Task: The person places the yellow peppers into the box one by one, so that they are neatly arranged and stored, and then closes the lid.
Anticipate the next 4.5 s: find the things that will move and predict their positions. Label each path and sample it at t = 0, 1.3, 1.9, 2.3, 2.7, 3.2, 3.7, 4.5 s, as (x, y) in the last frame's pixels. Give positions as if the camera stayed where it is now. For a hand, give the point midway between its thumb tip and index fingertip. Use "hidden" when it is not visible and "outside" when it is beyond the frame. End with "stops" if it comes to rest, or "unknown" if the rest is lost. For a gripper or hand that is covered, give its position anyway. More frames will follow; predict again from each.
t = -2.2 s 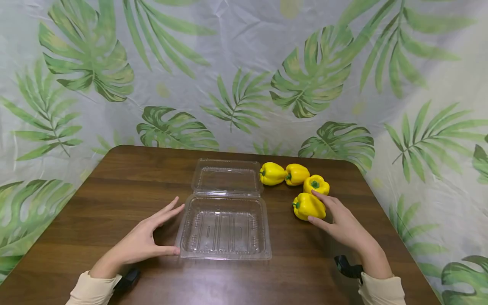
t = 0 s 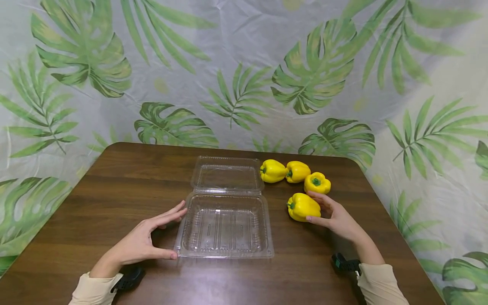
yellow bell pepper: (303, 208) (298, 200) (286, 195) (275, 193) (264, 193) (251, 196) (238, 202) (229, 206)
right hand: (310, 203) (304, 198) (292, 193) (280, 191) (269, 190) (255, 194) (242, 199) (232, 202)

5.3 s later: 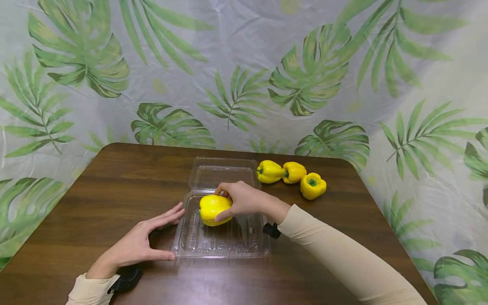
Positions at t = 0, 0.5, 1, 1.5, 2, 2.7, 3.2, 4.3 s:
yellow bell pepper: (216, 210) (207, 213) (206, 213) (206, 212) (207, 212) (212, 213) stops
right hand: (219, 207) (211, 210) (209, 210) (210, 210) (208, 210) (212, 210) (221, 205) (295, 175)

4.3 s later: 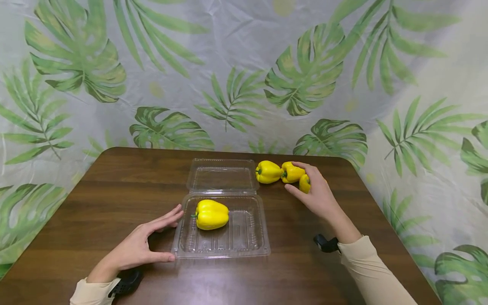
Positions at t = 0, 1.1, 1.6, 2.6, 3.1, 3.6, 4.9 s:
right hand: (292, 174) (317, 179) (315, 182) (316, 183) (317, 182) (318, 180) (311, 178)

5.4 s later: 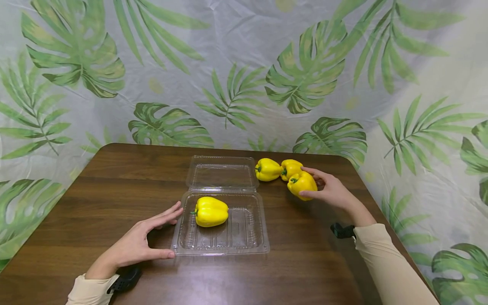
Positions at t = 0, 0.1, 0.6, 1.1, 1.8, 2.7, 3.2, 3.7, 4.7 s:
yellow bell pepper: (303, 186) (301, 185) (296, 185) (290, 186) (275, 188) (264, 193) (259, 193) (254, 194) (246, 201)
right hand: (303, 179) (302, 179) (296, 181) (288, 182) (275, 185) (262, 190) (256, 191) (250, 192) (242, 199)

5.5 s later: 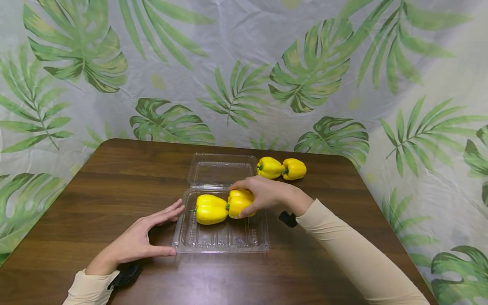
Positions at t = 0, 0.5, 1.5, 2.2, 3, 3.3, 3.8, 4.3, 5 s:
right hand: (237, 202) (237, 203) (238, 207) (239, 206) (240, 206) (242, 204) (253, 189) (274, 169) (273, 162)

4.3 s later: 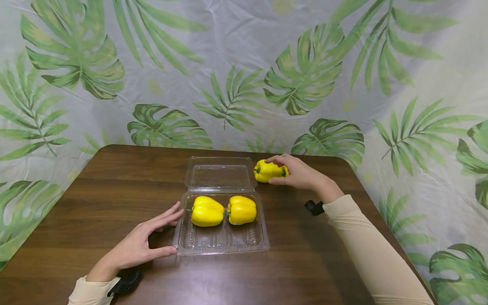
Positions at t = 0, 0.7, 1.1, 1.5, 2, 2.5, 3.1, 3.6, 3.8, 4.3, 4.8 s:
right hand: (270, 171) (269, 164) (263, 162) (260, 163) (262, 166) (264, 167) (267, 171) (267, 174) (268, 173) (271, 174) (273, 173)

